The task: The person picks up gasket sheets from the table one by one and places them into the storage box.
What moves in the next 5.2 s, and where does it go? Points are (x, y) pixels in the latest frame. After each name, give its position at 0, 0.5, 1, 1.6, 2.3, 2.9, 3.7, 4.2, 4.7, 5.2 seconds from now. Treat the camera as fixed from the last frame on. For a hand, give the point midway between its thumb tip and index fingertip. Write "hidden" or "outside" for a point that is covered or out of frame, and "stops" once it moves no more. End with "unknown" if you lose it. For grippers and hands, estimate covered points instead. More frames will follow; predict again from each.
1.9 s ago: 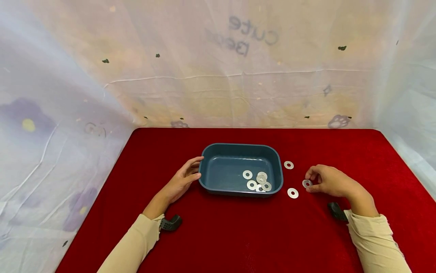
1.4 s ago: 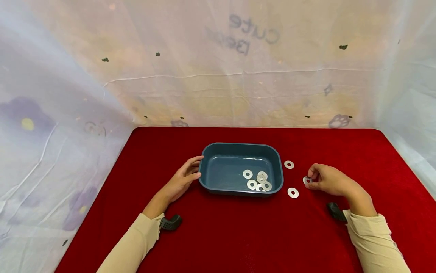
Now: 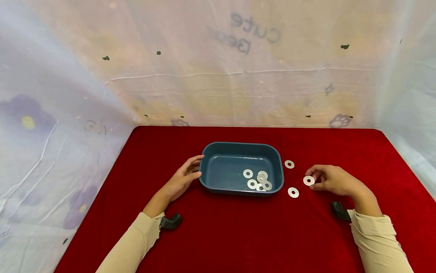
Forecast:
silver metal ring gasket: (309, 180) (308, 178) (310, 176) (312, 173) (315, 166) (314, 165) (303, 166) (300, 168) (298, 166) (289, 169)
right hand: (307, 184) (306, 182) (308, 180) (311, 176) (313, 170) (312, 168) (301, 170) (298, 171) (295, 169) (287, 172)

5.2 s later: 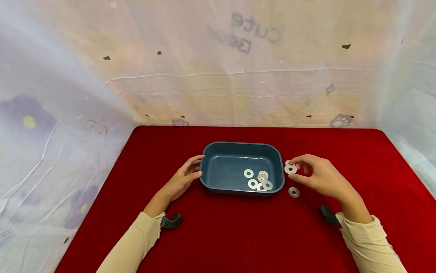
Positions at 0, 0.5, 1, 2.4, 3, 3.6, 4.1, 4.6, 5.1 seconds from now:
silver metal ring gasket: (290, 169) (284, 173) (266, 172) stops
silver metal ring gasket: (294, 193) (294, 193) (294, 193) (294, 193) (295, 189) (295, 190) (294, 188) (293, 181) (294, 181)
right hand: (288, 172) (282, 176) (281, 176) (292, 193) (292, 191) (294, 194) (292, 191) (291, 185) (292, 185)

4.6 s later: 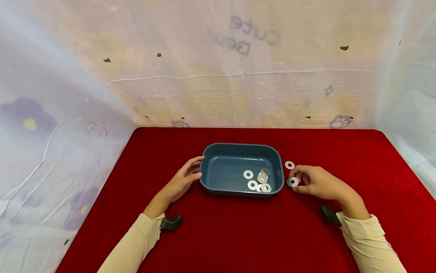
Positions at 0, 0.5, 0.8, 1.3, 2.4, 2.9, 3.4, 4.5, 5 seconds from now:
silver metal ring gasket: (292, 182) (293, 181) (296, 180) (298, 178) (300, 172) (300, 170) (300, 169) (291, 170) (288, 171)
right hand: (291, 186) (292, 185) (294, 183) (295, 182) (298, 176) (298, 174) (297, 173) (289, 173) (285, 174)

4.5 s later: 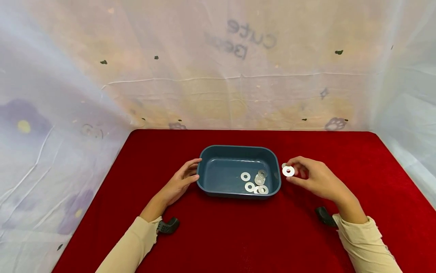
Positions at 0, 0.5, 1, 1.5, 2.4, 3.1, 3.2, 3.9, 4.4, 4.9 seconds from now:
silver metal ring gasket: (288, 171) (284, 173) (277, 175) (275, 174) (263, 172) stops
silver metal ring gasket: (285, 166) (285, 166) (285, 166) (285, 166) (285, 166) (286, 166) (286, 166) (288, 173) stops
right hand: (286, 174) (282, 176) (275, 179) (271, 178) (277, 172) (285, 174) (285, 174) (285, 175) (287, 177) (287, 178)

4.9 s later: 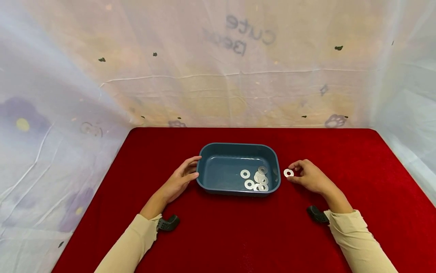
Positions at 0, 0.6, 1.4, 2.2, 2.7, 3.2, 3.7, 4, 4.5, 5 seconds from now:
silver metal ring gasket: (289, 173) (288, 174) (289, 174) (296, 167) (301, 165) (302, 163) (305, 160) (306, 160) (303, 160) (298, 160)
right hand: (286, 175) (286, 176) (288, 176) (294, 170) (298, 166) (299, 165) (302, 163) (303, 162) (300, 162) (295, 162)

